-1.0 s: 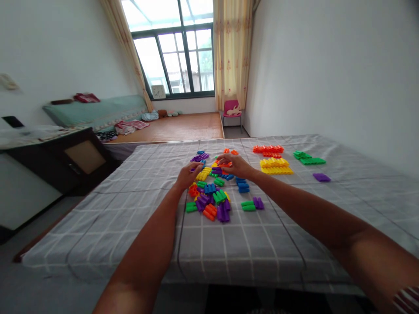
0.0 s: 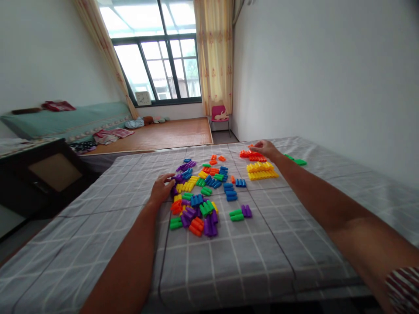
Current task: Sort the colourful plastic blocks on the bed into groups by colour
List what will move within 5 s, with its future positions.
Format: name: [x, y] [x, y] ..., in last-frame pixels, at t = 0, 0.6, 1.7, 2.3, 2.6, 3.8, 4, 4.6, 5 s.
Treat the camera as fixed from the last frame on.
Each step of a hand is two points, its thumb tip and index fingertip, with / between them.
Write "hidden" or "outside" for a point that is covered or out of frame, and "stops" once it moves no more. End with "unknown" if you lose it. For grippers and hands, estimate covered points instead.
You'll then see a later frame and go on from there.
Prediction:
orange plastic block: [253, 147] [261, 148] hidden hidden hidden hidden hidden hidden hidden
right hand: [249, 150]/[255, 149] [254, 151]/[260, 149] [239, 144]/[241, 147] [235, 149]/[240, 153] [236, 150]/[241, 155] [259, 160]/[255, 160] [257, 162]/[254, 160] [216, 170]/[215, 168] [215, 168]/[215, 167]

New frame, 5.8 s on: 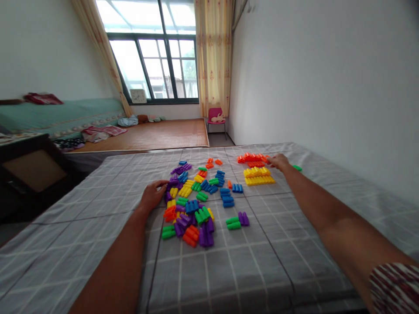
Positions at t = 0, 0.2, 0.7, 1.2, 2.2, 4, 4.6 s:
right hand: [266, 160]/[268, 165] [264, 160]/[265, 164] [265, 161]/[267, 164] [263, 165]/[262, 163] [231, 162]/[230, 162] unknown

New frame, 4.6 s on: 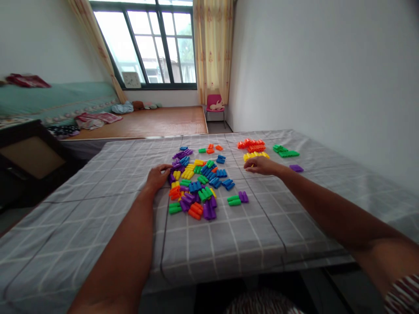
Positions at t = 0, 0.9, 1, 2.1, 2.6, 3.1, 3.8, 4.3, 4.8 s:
blue plastic block: hidden hidden [210, 179] [313, 162] [308, 154] [264, 180] [263, 182] stops
blue plastic block: [228, 184] [228, 184] [228, 184] [228, 184] [228, 184] [228, 184] [228, 184] [262, 170] [275, 184]
left hand: [170, 170]/[173, 167] [170, 169]/[173, 167] [170, 169]/[173, 167] [169, 169]/[170, 167] [168, 169]/[169, 168] [168, 170]/[170, 168] [165, 179]/[170, 174] [161, 184]/[164, 179] [166, 186]/[169, 180]
right hand: [247, 170]/[245, 170] [209, 187]/[212, 180] [211, 186]/[209, 178] [310, 162]/[314, 159] [304, 159]/[305, 149] [267, 187]/[260, 178] [230, 183]/[228, 176] [259, 173]/[255, 168] [276, 185]/[267, 177]

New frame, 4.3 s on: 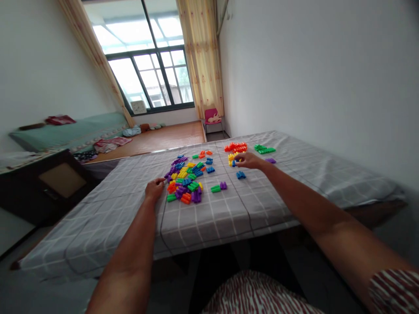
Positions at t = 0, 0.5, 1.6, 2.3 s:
blue plastic block: [234, 163] [248, 174] hidden [246, 176]
blue plastic block: [209, 161] [209, 161] [209, 161] [221, 166]
right hand: [235, 166]/[232, 163] [250, 175]/[245, 170] [210, 164]/[207, 160] [223, 168]/[220, 165]

